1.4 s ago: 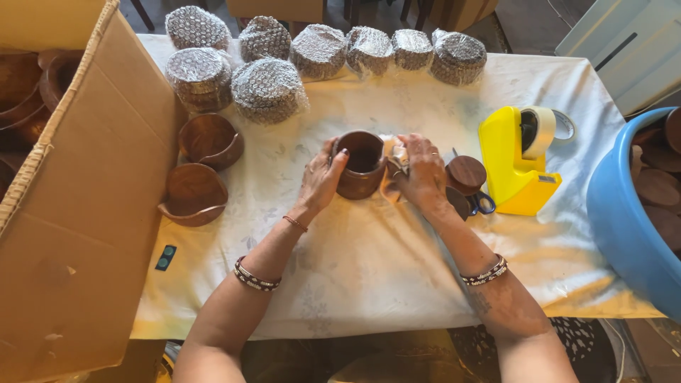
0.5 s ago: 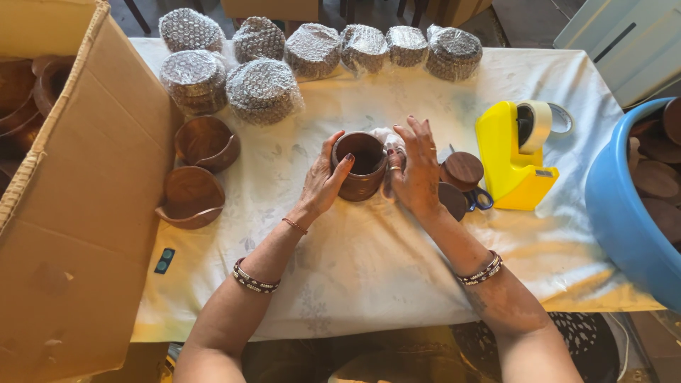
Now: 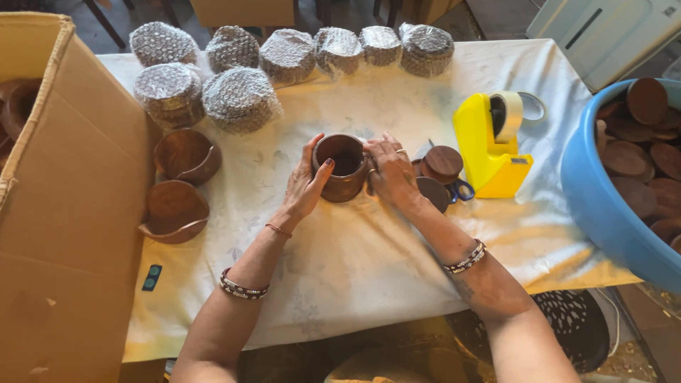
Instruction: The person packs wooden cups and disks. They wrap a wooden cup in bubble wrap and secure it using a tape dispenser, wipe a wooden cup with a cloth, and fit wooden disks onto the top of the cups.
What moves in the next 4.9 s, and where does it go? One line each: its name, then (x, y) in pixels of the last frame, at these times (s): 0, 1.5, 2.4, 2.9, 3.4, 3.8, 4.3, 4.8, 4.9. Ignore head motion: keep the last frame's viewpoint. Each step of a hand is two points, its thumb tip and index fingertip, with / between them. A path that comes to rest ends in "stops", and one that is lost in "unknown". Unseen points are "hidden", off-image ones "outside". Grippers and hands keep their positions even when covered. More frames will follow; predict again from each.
crumpled cream cloth: (375, 160) (394, 166) stops
large wooden disk: hidden hidden hidden hidden (647, 141) (627, 144) (625, 141) (618, 142) (618, 142)
right hand: (375, 164)/(366, 144) (608, 153)/(623, 134) (652, 160)/(648, 157) (649, 172)/(656, 150) (642, 146)/(667, 122) (606, 150)/(642, 126) (615, 142)/(643, 129) (613, 147)/(636, 136) (612, 147)/(636, 136)

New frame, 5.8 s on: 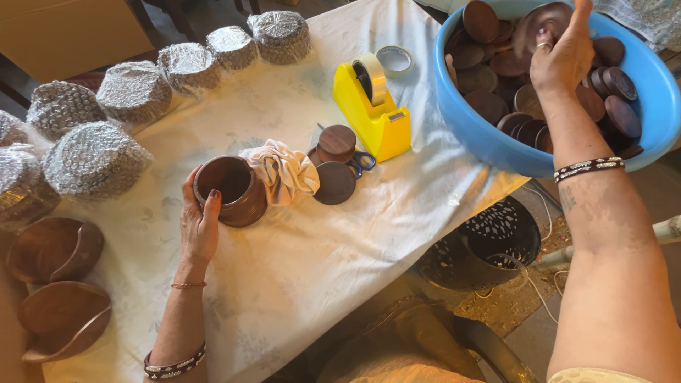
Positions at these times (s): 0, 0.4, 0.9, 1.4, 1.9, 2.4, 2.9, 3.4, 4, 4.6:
wooden cup: (230, 190) (230, 190) (230, 189) (231, 190) (234, 190) (243, 196) (239, 196) (235, 192) (236, 194) (254, 198)
small wooden disk: hidden hidden hidden (518, 12) (328, 99) (220, 170) (225, 185) (224, 187) (238, 168) (263, 189)
medium wooden disk: hidden hidden hidden outside (312, 85) (195, 154) (206, 176) (214, 185) (223, 165) (252, 156)
large wooden disk: (541, 30) (539, 33) (536, 37) (534, 41) (345, 114) hidden hidden hidden hidden hidden
left hand: (216, 192)/(201, 167) (215, 192)/(201, 167) (216, 190)/(202, 166) (218, 191)/(201, 167) (224, 189)/(204, 165) (199, 184)/(211, 168) (193, 185)/(208, 165) (196, 184)/(210, 167) (199, 185)/(208, 165) (273, 216)/(229, 171)
right hand: (542, 32)/outside (528, 51)/(540, 40) (518, 67)/(521, 61) (551, 34)/(550, 12) (351, 102)/(350, 93) (232, 161)/(229, 155) (238, 148)/(232, 145) (226, 182)/(219, 158) (255, 163)/(254, 139) (288, 133)/(285, 116)

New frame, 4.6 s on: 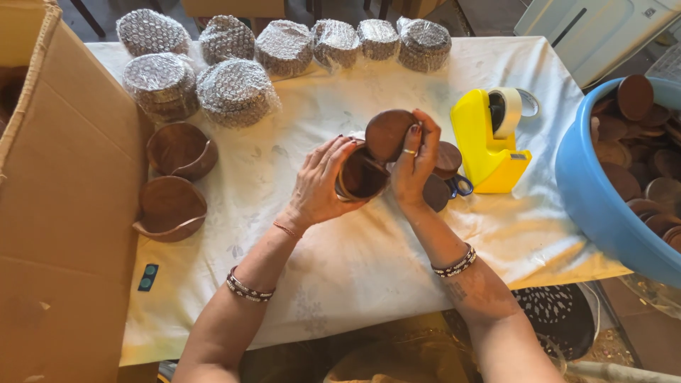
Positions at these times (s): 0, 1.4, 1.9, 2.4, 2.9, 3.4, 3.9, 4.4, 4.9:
wooden cup: (360, 174) (332, 154) (322, 148) (322, 147) (322, 146) (322, 146) (322, 147) (323, 148) (347, 162)
small wooden disk: (367, 170) hidden (354, 127) stops
medium wooden disk: (390, 135) (380, 140) (380, 140) (380, 140) (380, 140) (380, 140) (380, 140) (380, 142) (412, 117)
large wooden disk: hidden (374, 170) (363, 179) (358, 194) (361, 199) (368, 199) (430, 124) (419, 127) (420, 132)
left hand: (366, 197)/(352, 142) (349, 173)/(310, 119) (341, 165)/(299, 117) (341, 164)/(299, 117) (339, 163)/(297, 117) (339, 164)/(299, 118) (340, 165)/(300, 119) (340, 165)/(302, 118) (357, 185)/(330, 127)
right hand: (414, 128)/(416, 112) (371, 139)/(374, 140) (360, 160)/(356, 149) (345, 202)/(347, 177) (349, 213)/(347, 177) (359, 195)/(352, 178) (437, 112)/(444, 109) (366, 152)/(375, 138) (416, 121)/(417, 117)

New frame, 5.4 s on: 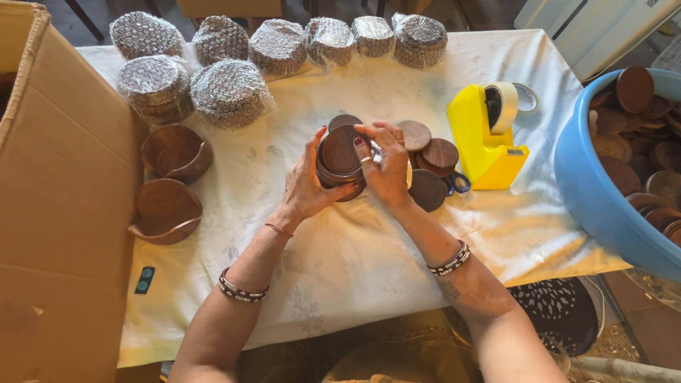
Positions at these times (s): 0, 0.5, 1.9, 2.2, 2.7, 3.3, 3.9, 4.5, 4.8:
wooden cup: (339, 168) (338, 168) (338, 164) (331, 155) stops
medium wooden disk: (344, 150) (340, 152) (342, 155) (370, 136) (348, 144) (342, 152) (343, 157) (341, 159) (338, 156)
left hand: (354, 188)/(323, 125) (354, 189)/(323, 126) (351, 188)/(317, 124) (341, 177)/(306, 119) (338, 177)/(304, 118) (339, 178)/(307, 119) (339, 179)/(310, 121) stops
right hand: (358, 142)/(358, 129) (348, 148)/(344, 147) (358, 146)/(362, 139) (384, 133)/(387, 124) (359, 142)/(356, 132) (355, 145)/(353, 141) (348, 155)/(352, 148) (348, 158)/(346, 152) (347, 153)/(347, 146)

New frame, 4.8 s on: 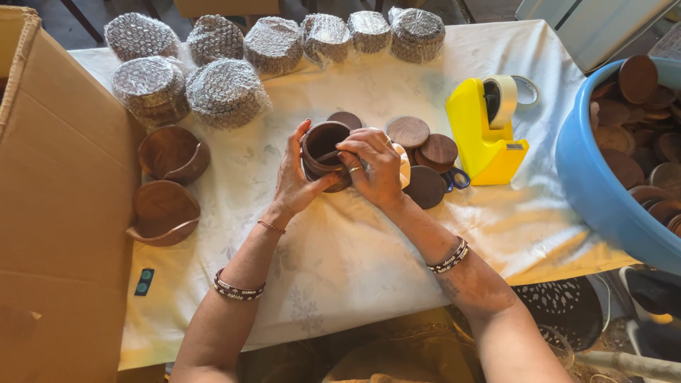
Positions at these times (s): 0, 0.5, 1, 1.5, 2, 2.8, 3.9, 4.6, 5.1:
wooden cup: (327, 155) (327, 155) (328, 158) (335, 160) (317, 147) (302, 143) (310, 145) stops
medium wooden disk: (332, 155) (335, 157) (335, 163) (333, 160) (393, 123) (380, 127) stops
left hand: (337, 178)/(307, 122) (338, 175)/(307, 120) (346, 184)/(309, 120) (349, 187)/(315, 123) (337, 166)/(290, 115) (324, 160)/(275, 116) (326, 165)/(285, 117) (322, 168)/(283, 119) (321, 169)/(283, 120)
right hand: (342, 152)/(342, 145) (337, 164)/(333, 154) (341, 166)/(337, 163) (342, 157)/(336, 148) (414, 112)/(416, 105) (337, 171)/(338, 148) (399, 140)/(397, 130) (642, 212)/(661, 183) (652, 158)/(668, 147)

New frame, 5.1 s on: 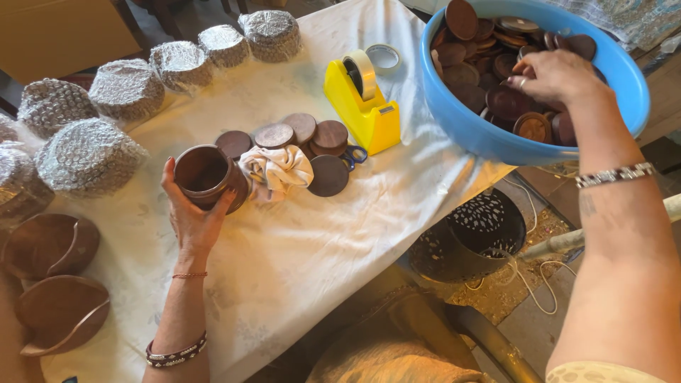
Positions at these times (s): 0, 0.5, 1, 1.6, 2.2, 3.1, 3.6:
dark wooden disk: hidden hidden (462, 48) (472, 18) (482, 34) (460, 57) (463, 53)
right hand: (507, 86)/(515, 73) (453, 74)/(450, 44) (460, 47)/(463, 39) (496, 32)/(487, 17) (491, 29)/(505, 24) (454, 78)/(471, 41) (461, 68)/(471, 39)

